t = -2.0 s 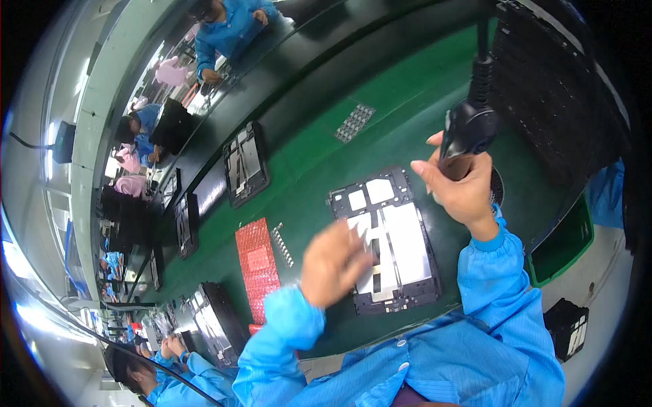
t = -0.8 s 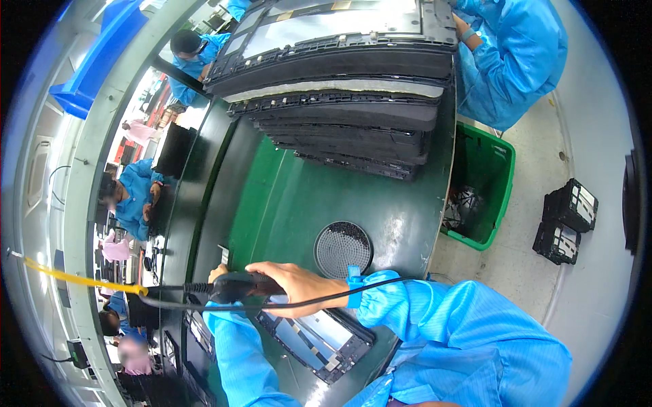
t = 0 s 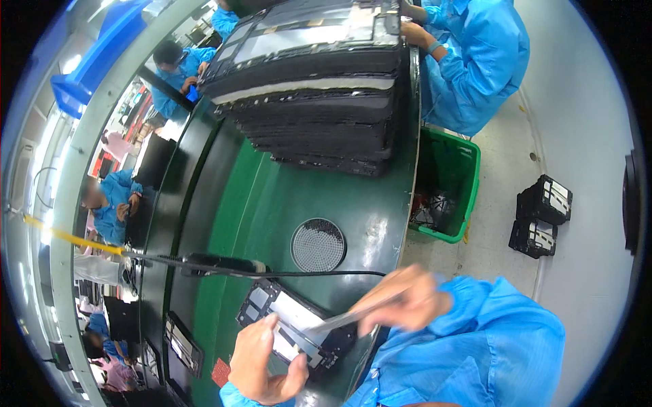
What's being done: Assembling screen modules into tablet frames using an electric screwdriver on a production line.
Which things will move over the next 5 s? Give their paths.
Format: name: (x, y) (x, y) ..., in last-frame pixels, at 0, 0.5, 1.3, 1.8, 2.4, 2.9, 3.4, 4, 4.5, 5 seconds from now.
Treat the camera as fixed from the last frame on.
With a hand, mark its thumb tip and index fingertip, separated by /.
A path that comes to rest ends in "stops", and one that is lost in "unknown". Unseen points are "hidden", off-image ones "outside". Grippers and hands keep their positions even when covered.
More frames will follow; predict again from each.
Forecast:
black electric screwdriver: (222, 267) (222, 267) (222, 267) (222, 267) (222, 267) (222, 267) (221, 247) (231, 250) (238, 233) (241, 233)
wide sheet of metal brackets: (351, 316) (449, 43) hidden hidden hidden hidden hidden hidden hidden hidden
small metal bracket: hidden hidden hidden hidden (266, 358) (266, 358) (266, 358) (272, 355) (270, 355) (333, 331)
left hand: (297, 350)/(280, 333) (399, 288)/(394, 260) (404, 286)/(399, 252) (405, 282)/(402, 247) (404, 271)/(398, 241) (345, 365)/(320, 359) (283, 358)/(276, 358) (277, 356)/(271, 355) (276, 357)/(272, 360) (345, 333)/(339, 332)
right hand: (372, 319)/(357, 306) (454, 50)/(453, 45) (288, 27)/(284, 25) (373, 24)/(369, 18) (493, 64)/(475, 59) (257, 270)/(257, 214) (237, 242)/(232, 227) (261, 243)/(244, 217) (262, 234)/(256, 219) (255, 232)/(244, 210)

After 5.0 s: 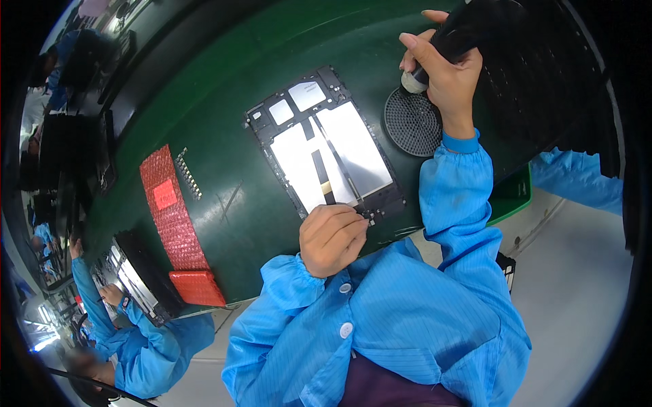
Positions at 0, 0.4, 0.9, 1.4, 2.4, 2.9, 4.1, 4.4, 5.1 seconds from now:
black electric screwdriver: (458, 39) (447, 35) (451, 40) (358, 110) (198, 141) (201, 141) (446, 48) (444, 41) (443, 47)
small metal bracket: (365, 219) (369, 212) (367, 217) (277, 160) (284, 150) (285, 150) (281, 155) stops
left hand: (360, 224)/(362, 222) (368, 222)/(371, 215) (361, 220)/(362, 216) (277, 161)/(275, 158) (288, 152)/(279, 147) (287, 152)/(277, 145) (281, 155)/(270, 154) stops
right hand: (408, 41)/(418, 12) (398, 42)/(405, 21) (405, 44)/(414, 25) (351, 90)/(362, 37) (230, 145)/(226, 111) (230, 143)/(226, 111) (410, 45)/(421, 30) (402, 44)/(411, 35) (401, 46)/(411, 38)

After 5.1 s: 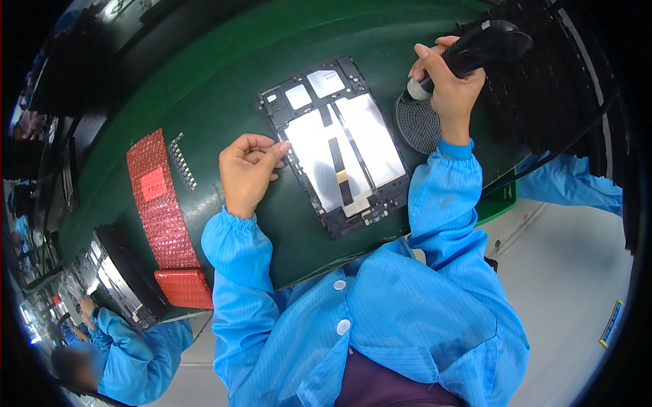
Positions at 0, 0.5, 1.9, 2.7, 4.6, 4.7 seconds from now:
black electric screwdriver: (471, 54) (487, 59) (302, 64) (316, 44) (402, 64) (403, 64)
small metal bracket: (288, 144) (279, 138) (289, 128) hidden hidden hidden
left hand: (285, 143)/(275, 144) (277, 139)/(272, 142) (283, 132)/(284, 136) (281, 142)/(278, 141) (125, 308)/(124, 305) (122, 310)/(121, 305)
right hand: (422, 49)/(430, 43) (438, 46)/(451, 33) (242, 126)/(243, 94) (244, 109)/(249, 78) (351, 83)/(362, 59) (351, 83)/(363, 58)

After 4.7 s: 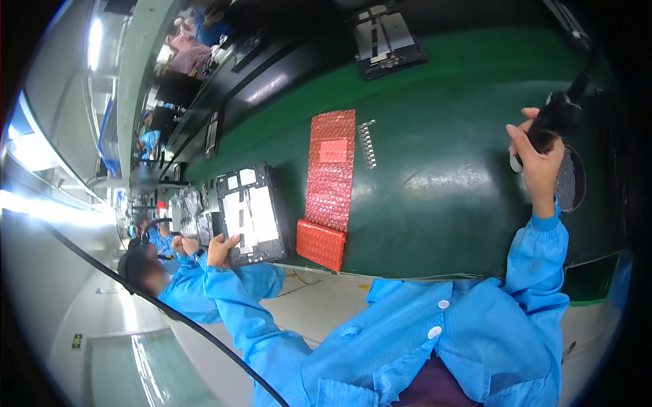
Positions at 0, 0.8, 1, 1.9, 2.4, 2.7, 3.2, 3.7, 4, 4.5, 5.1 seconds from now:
black electric screwdriver: (550, 122) (605, 143) (598, 133) (530, 108) (581, 124) (585, 127) (591, 130) (591, 136) (591, 135) (593, 137) (615, 148)
black tablet frame with silver panels: (250, 215) (480, 180) stops
narrow strip of metal brackets: (368, 144) (368, 144) (368, 144) (368, 144) (368, 144) (367, 151) (390, 125) (410, 147) (406, 153) (413, 168) (403, 172)
left hand: (239, 236)/(239, 233) (428, 193)/(417, 177) (392, 194)/(392, 169) (569, 341)/(586, 342) (443, 208)/(445, 188) (367, 122)/(363, 114) (381, 144)/(364, 140) (388, 164)/(389, 162) (374, 166)/(373, 159) (389, 171)/(380, 162) (415, 177)/(409, 175)
right hand: (513, 127)/(523, 109) (569, 128)/(578, 113) (560, 126)/(568, 109) (521, 138)/(533, 122) (548, 126)/(555, 102) (548, 131)/(554, 100) (550, 134)/(555, 104) (554, 140)/(558, 110) (554, 138)/(558, 109) (555, 140)/(561, 109) (582, 138)/(588, 130)

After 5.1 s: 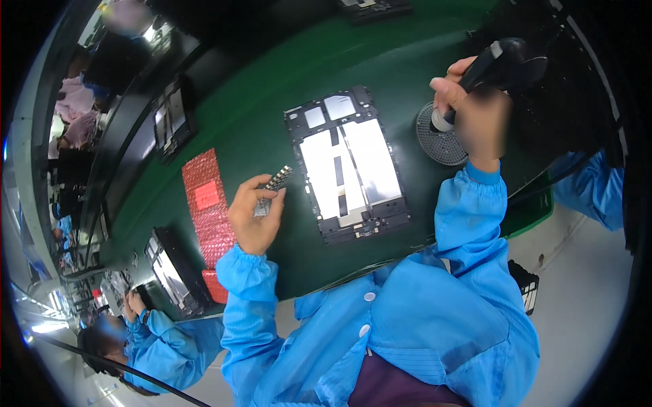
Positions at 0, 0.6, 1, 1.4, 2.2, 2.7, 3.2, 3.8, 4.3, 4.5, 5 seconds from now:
black electric screwdriver: (487, 73) (477, 79) (466, 82) (464, 84) (395, 105) (315, 107) (303, 109) (310, 109) (310, 112) (310, 112) (304, 108)
small metal bracket: hidden (356, 194) (369, 204) (369, 204) (314, 167) (320, 164) (322, 162) (319, 169) (320, 171) (316, 170) (319, 163)
left hand: (280, 192)/(272, 193) (354, 196)/(348, 200) (366, 206)/(358, 206) (367, 207)/(360, 206) (308, 171)/(309, 166) (316, 165)/(312, 161) (319, 164)/(312, 163) (317, 179)/(315, 166) (319, 178)/(316, 168) (309, 170)/(305, 163) (316, 164)/(310, 163)
right hand: (437, 83)/(445, 71) (429, 88)/(435, 77) (421, 91)/(426, 80) (417, 93)/(423, 85) (347, 128)/(356, 98) (274, 152)/(276, 127) (271, 151)/(275, 131) (277, 141)/(279, 115) (276, 146)/(278, 120) (276, 148)/(278, 122) (273, 149)/(275, 126)

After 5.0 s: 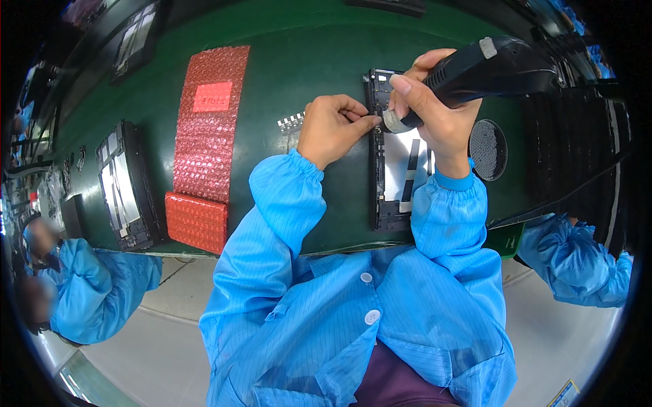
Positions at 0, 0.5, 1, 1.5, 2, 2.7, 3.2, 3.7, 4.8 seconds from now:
black electric screwdriver: (474, 75) (457, 96) (563, 153) (550, 139) (549, 137) (489, 75) (474, 67) (459, 68) (528, 98)
left hand: (375, 122)/(364, 117) (367, 120)/(362, 115) (365, 123)/(355, 121) (356, 123)/(345, 118) (355, 120)/(345, 117) (366, 126)/(361, 125) (370, 126)/(364, 121) (370, 126)/(365, 121) (397, 203)/(402, 188)
right hand: (399, 84)/(412, 62) (367, 107)/(388, 87) (530, 127)/(541, 123) (522, 119)/(529, 114) (518, 117)/(524, 115) (416, 79)/(437, 55) (405, 68)/(422, 50) (367, 85)/(387, 62) (465, 76)/(485, 62)

